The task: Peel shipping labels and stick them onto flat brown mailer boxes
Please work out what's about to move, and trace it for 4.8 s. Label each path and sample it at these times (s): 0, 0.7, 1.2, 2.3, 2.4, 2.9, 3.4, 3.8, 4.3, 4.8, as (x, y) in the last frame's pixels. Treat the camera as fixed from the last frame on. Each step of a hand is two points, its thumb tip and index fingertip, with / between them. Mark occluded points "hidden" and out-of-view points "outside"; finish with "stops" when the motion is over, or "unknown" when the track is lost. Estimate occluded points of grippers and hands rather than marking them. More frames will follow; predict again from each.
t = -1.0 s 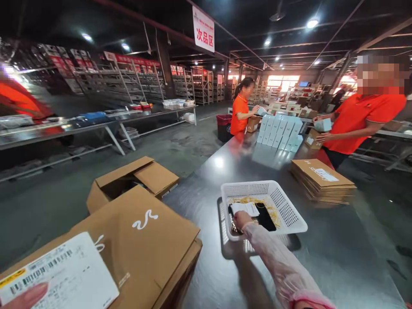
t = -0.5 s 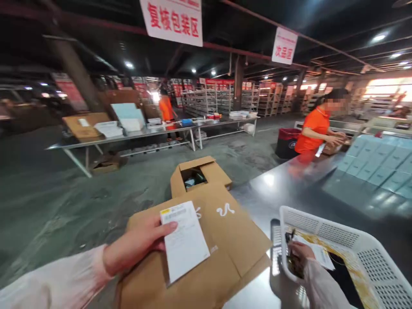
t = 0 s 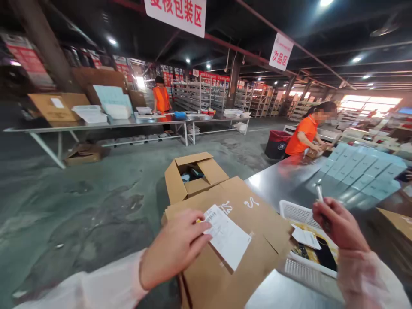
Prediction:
left hand: (208, 231)/(211, 228) (224, 247)/(227, 236) (223, 247)/(227, 234) (222, 248)/(228, 233) (222, 249)/(229, 233) stops

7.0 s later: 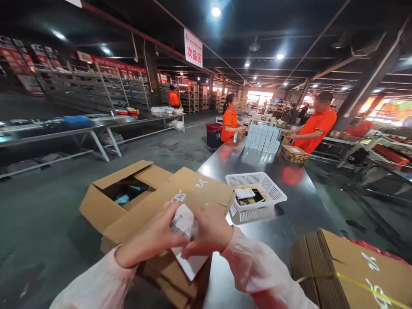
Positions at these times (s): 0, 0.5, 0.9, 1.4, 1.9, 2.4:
strip of white shipping labels: (187, 239) outside outside outside outside outside
left hand: (182, 235)/(183, 219) outside outside outside outside (154, 277)/(156, 282)
right hand: (180, 260)/(192, 225) outside outside outside outside outside

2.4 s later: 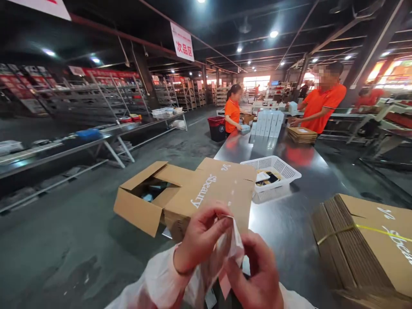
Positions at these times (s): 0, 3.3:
strip of white shipping labels: (220, 257) (229, 273)
left hand: (230, 219)/(230, 223) outside/(278, 285)
right hand: (230, 274)/(226, 257) (280, 279)/(267, 246)

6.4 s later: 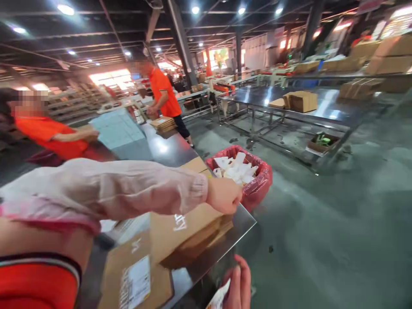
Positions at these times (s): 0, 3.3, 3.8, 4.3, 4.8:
flat brown mailer box: outside outside outside (50, 271) hidden

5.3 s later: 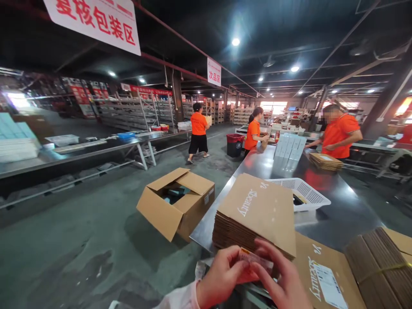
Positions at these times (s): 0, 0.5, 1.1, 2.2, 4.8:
strip of white shipping labels: (250, 264) (256, 252) hidden (240, 221) (248, 228)
flat brown mailer box: (261, 209) (261, 209) (261, 209) (292, 218) outside
left hand: (252, 257)/(252, 263) (264, 259)/(257, 245) unknown
right hand: (253, 266)/(253, 245) (266, 231)/(267, 237) (248, 208)/(248, 197) (356, 261)/(349, 243) (411, 273)/(400, 266)

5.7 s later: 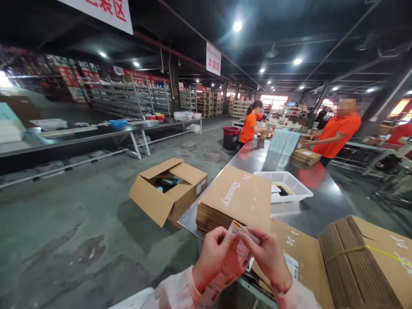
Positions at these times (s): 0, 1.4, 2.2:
strip of white shipping labels: (232, 257) (227, 201) (226, 264)
flat brown mailer box: (239, 197) (272, 196) (293, 259)
left hand: (238, 232)/(232, 246) (226, 188)/(229, 192) (239, 231)/(234, 240)
right hand: (238, 233)/(236, 232) (309, 228)/(315, 216) (241, 230)/(239, 230)

